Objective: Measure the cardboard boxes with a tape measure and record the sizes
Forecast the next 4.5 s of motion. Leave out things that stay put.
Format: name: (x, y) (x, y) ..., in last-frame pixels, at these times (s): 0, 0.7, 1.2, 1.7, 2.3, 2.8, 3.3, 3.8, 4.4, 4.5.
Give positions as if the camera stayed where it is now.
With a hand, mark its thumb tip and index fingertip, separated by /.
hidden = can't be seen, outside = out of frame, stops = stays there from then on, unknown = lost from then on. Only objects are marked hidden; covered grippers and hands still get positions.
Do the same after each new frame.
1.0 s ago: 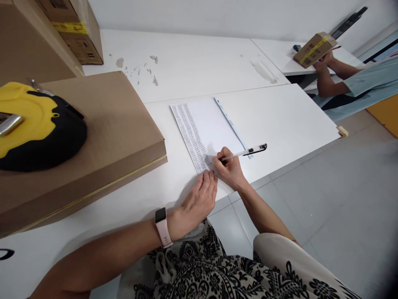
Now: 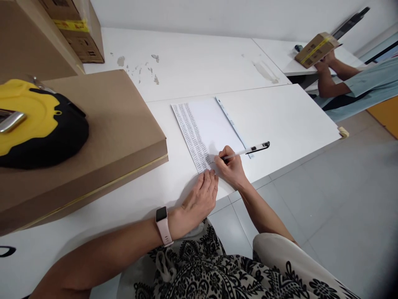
yellow and black tape measure: (35, 125) (35, 125) (35, 125) (82, 177) (119, 219) outside outside outside outside outside
black and clear pen: (243, 152) (242, 152) (227, 159) (196, 157) stops
right hand: (215, 157)/(222, 161) (215, 157)/(222, 161) (230, 150)/(222, 137) (229, 148)/(225, 136) (198, 242)/(155, 228) (190, 136)/(190, 159) (130, 104)/(151, 123) (118, 117)/(127, 114) (113, 122)/(121, 121) (113, 121)/(121, 120)

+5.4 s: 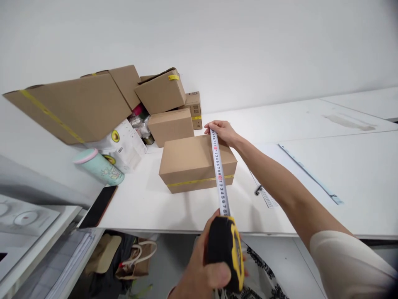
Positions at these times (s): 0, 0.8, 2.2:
yellow and black tape measure: (225, 252) (250, 240) (148, 208)
left hand: (220, 264)/(225, 213) (249, 238)/(238, 206) (149, 219)/(144, 193)
right hand: (206, 122)/(206, 127) (201, 134)/(209, 139) (239, 150)/(228, 154)

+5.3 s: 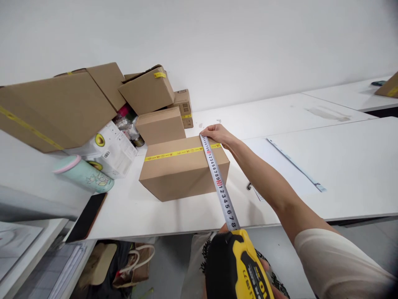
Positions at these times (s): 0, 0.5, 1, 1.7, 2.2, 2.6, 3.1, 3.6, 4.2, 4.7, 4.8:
yellow and black tape measure: hidden hidden (130, 219) (136, 177) (178, 153) (176, 156) stops
black and clear pen: (250, 185) (250, 185) (250, 185) (250, 185) (250, 185) (259, 154) (272, 147) (278, 162) (284, 160) stops
right hand: (200, 135)/(203, 137) (225, 116)/(215, 129) (236, 180)/(230, 174) (223, 159)/(221, 150) (258, 168)/(266, 173) (258, 173)/(254, 173) (281, 156)/(282, 164) (268, 176)/(272, 178) (269, 179)/(278, 185) stops

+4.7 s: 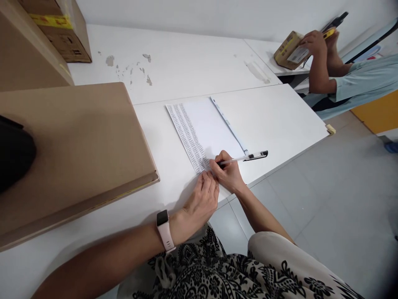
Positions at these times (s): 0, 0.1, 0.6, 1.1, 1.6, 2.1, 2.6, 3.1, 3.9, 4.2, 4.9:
black and clear pen: (241, 159) (240, 159) (242, 157) (241, 156) (241, 156) (242, 156) (241, 156) (242, 156) (242, 155) (248, 156) (204, 164)
right hand: (210, 160)/(218, 166) (209, 160)/(218, 166) (211, 160)/(219, 166) (211, 160)/(219, 166) (211, 160)/(219, 165) (212, 160)/(220, 165) (213, 160)/(220, 165) (212, 160)/(221, 165) (213, 159)/(221, 164) (215, 155)/(221, 161) (223, 152)/(220, 137)

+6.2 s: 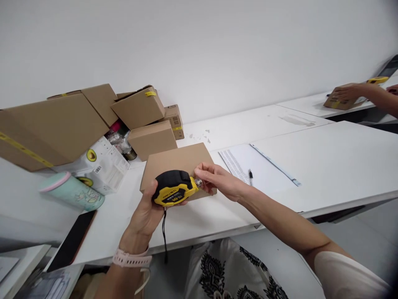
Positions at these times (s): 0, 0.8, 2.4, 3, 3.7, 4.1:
yellow and black tape measure: (174, 188) (98, 183) (96, 187) (65, 216) (233, 280) hidden
left hand: (156, 177)/(174, 174) (87, 174)/(96, 176) (75, 183)/(91, 182) (30, 212)/(55, 209) outside/(209, 229) unknown
right hand: (191, 170)/(198, 179) (210, 152)/(214, 155) (204, 156)/(201, 159) (224, 140)/(212, 148) (187, 137)/(188, 145) (186, 143)/(191, 146)

